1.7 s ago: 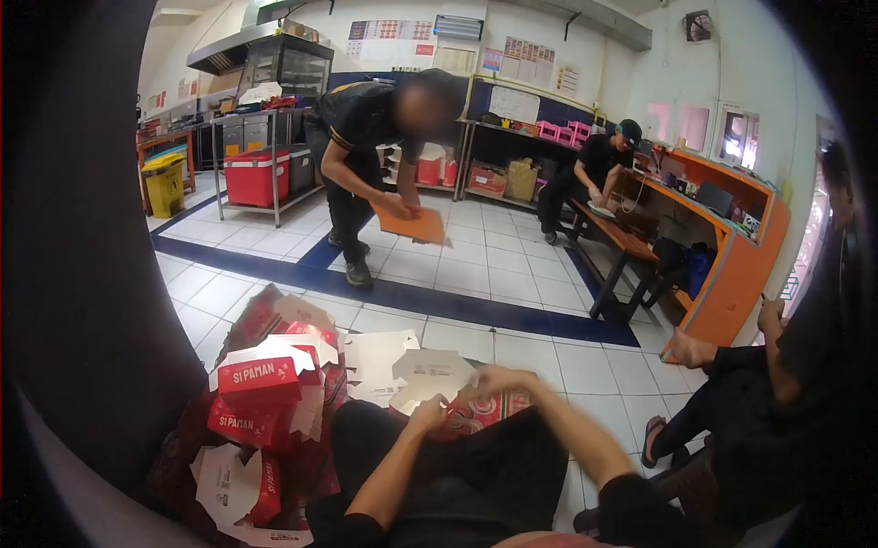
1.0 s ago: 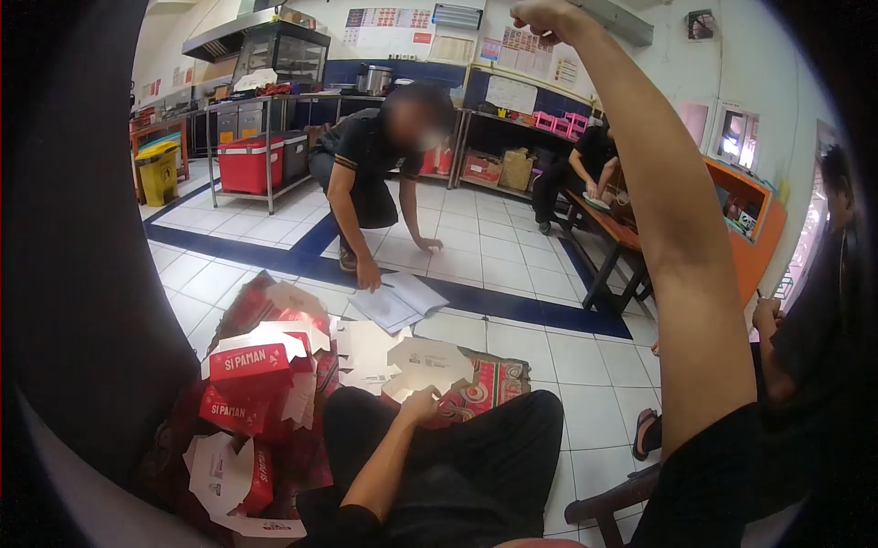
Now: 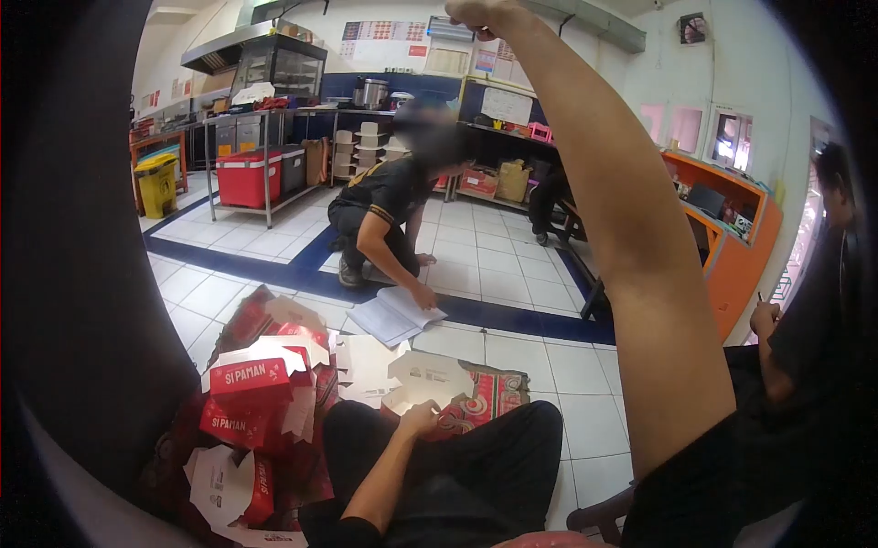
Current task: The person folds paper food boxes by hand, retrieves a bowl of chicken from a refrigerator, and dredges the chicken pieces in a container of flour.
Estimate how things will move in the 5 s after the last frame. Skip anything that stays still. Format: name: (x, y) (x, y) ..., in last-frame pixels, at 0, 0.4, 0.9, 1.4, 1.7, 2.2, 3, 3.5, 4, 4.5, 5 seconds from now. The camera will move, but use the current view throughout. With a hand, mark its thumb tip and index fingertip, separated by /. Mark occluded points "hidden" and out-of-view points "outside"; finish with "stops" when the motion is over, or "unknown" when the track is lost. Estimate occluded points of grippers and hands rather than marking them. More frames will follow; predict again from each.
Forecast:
red and white paper food box: (428, 388) (427, 388) (429, 383) (447, 390) (443, 397) (452, 398) (444, 383) (442, 404) (443, 413) (439, 416) (208, 301)
left hand: (442, 414)/(436, 411) (439, 416)/(436, 411) (440, 400)/(439, 397) (442, 387)/(444, 383) (448, 390)/(445, 387) (448, 385)/(443, 381) (446, 372)/(441, 368) (441, 392)/(435, 388) (442, 402)/(438, 399) (441, 400)/(438, 394) (306, 310)/(300, 301)
right hand: (448, 8)/outside (564, 27)/(565, 28) (540, 187)/(539, 176) (472, 386)/(471, 370) (466, 390)/(464, 378) (483, 384)/(478, 382) (614, 218)/(598, 217) (459, 393)/(455, 382) (460, 401)/(460, 392) (452, 413)/(448, 405) (470, 387)/(465, 384)

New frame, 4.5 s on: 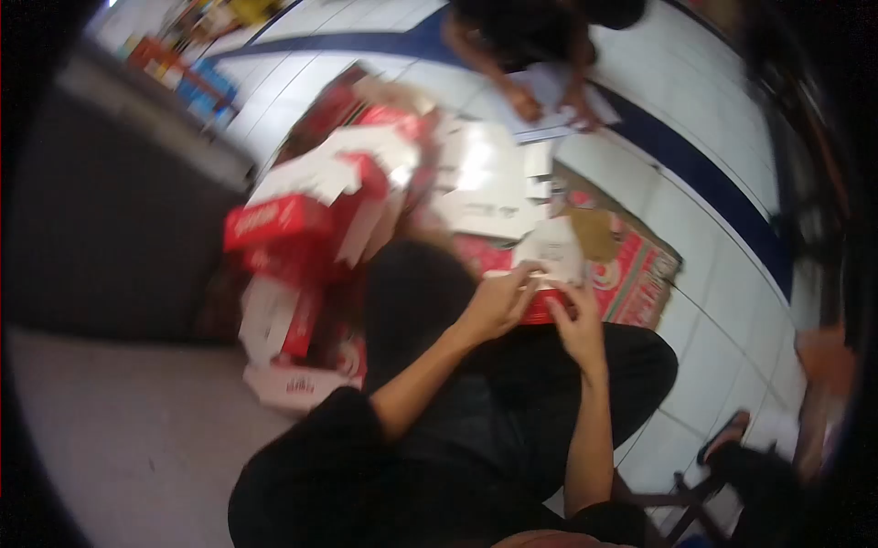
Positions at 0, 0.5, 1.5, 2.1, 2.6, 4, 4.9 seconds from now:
red and white paper food box: (547, 277) (168, 167) (294, 231) stops
red and white paper food box: (490, 178) (490, 178) (496, 179) (500, 180) (511, 170) (486, 233) (498, 236)
left hand: (539, 287)/(540, 271) (174, 222)/(146, 227) (509, 235)/(504, 221) (500, 231)/(488, 220) (497, 167)/(497, 163) (556, 272)/(557, 264) (557, 283)/(554, 261)
right hand: (551, 304)/(553, 286) (592, 284)/(588, 272) (553, 284)/(554, 276) (551, 287)/(552, 280) (543, 292)/(545, 282) (575, 304)/(589, 270) (566, 295)/(570, 281)

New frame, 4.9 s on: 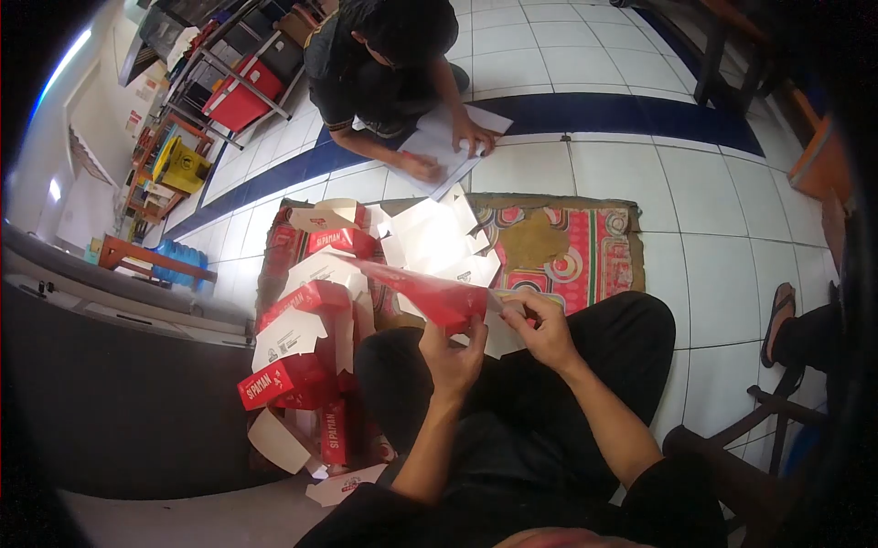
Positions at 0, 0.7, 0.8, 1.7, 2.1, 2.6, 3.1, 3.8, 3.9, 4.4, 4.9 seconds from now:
red and white paper food box: (436, 296) (437, 282) (436, 288) (454, 291) (455, 298) (445, 292) (460, 300) (462, 294) (459, 297) (516, 283) (482, 384)
left hand: (480, 314)/(464, 299) (490, 311)/(485, 297) (493, 312)/(490, 297) (485, 312)/(481, 300) (505, 316)/(503, 308) (504, 321)/(501, 311) (522, 328)/(522, 314) (526, 324)/(520, 296) (522, 324)/(518, 297) (530, 349)/(543, 326) (467, 407)/(489, 392)
right hand: (505, 315)/(503, 301) (509, 320)/(505, 310) (509, 320)/(508, 308) (509, 323)/(508, 313) (517, 320)/(518, 308) (518, 323)/(517, 310) (529, 321)/(533, 312) (529, 323)/(534, 310) (529, 322)/(535, 306) (534, 333)/(564, 299) (554, 419)/(553, 412)

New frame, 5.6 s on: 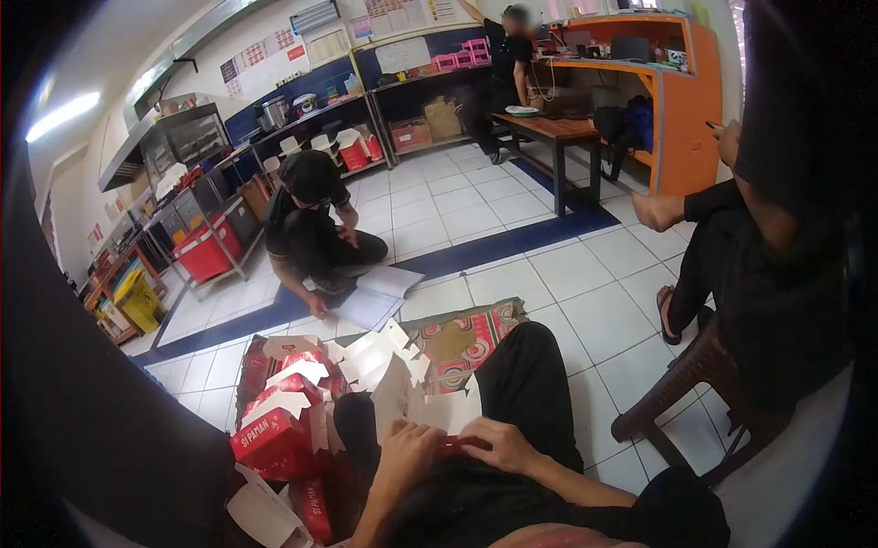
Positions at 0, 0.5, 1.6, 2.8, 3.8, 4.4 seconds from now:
red and white paper food box: (428, 411) (434, 408) (432, 411) (439, 410) (446, 413) (470, 379)
left hand: (439, 444)/(440, 436) (436, 446)/(443, 442) (437, 451)/(437, 437) (444, 449)/(445, 437) (439, 455)/(444, 450) (450, 432)/(449, 411)
right hand: (467, 445)/(465, 435) (470, 439)/(471, 432) (468, 451)/(464, 445) (464, 454)/(461, 450) (484, 418)/(495, 394) (487, 401)/(485, 389)

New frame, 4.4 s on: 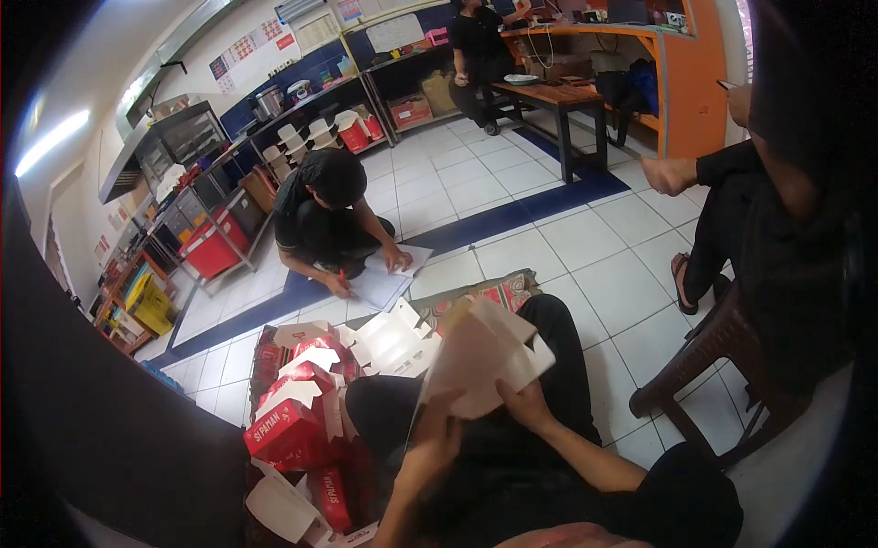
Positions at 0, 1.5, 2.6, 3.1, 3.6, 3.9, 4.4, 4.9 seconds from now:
red and white paper food box: (480, 359) (400, 431) (466, 394) (500, 384) (500, 395) (488, 402) (176, 463) (270, 529)
left hand: (461, 417)/(458, 395) (452, 412)/(439, 396) (464, 411)/(463, 396) (450, 408)/(449, 395) (459, 417)/(453, 414) (459, 414)/(453, 409) (208, 428)/(196, 426) (394, 353)/(387, 343)
right hand: (500, 381)/(497, 368) (478, 416)/(473, 403) (487, 404)/(477, 380) (517, 386)/(508, 388) (487, 408)/(489, 389) (483, 416)/(475, 394) (456, 417)/(448, 406) (439, 356)/(437, 351)

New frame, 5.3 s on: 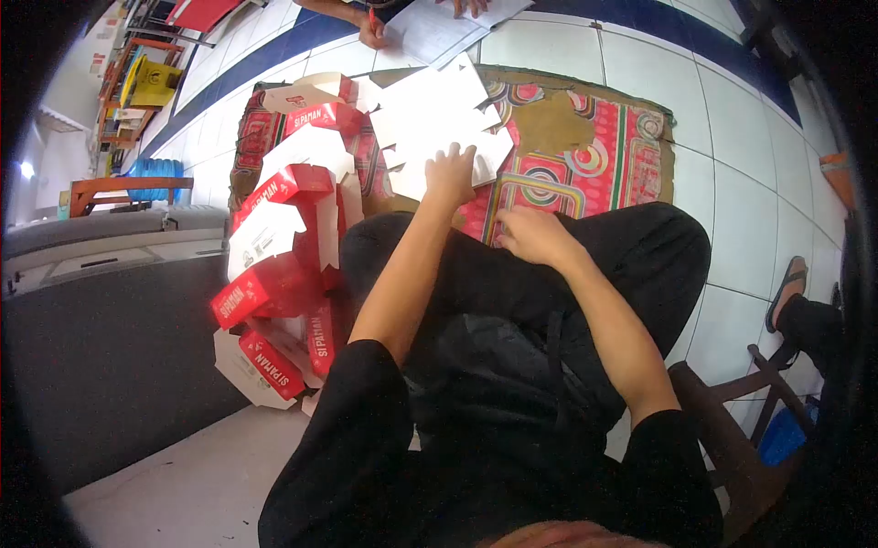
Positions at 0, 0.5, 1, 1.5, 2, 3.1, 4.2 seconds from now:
left hand: (466, 181)/(471, 154) (467, 185)/(469, 174) (335, 271)/(328, 256) (418, 325)/(408, 312) (450, 317)/(439, 295) unknown
right hand: (503, 241)/(503, 221) (502, 246)/(499, 225) (755, 302)/(756, 289) (778, 92)/(762, 61) outside unknown

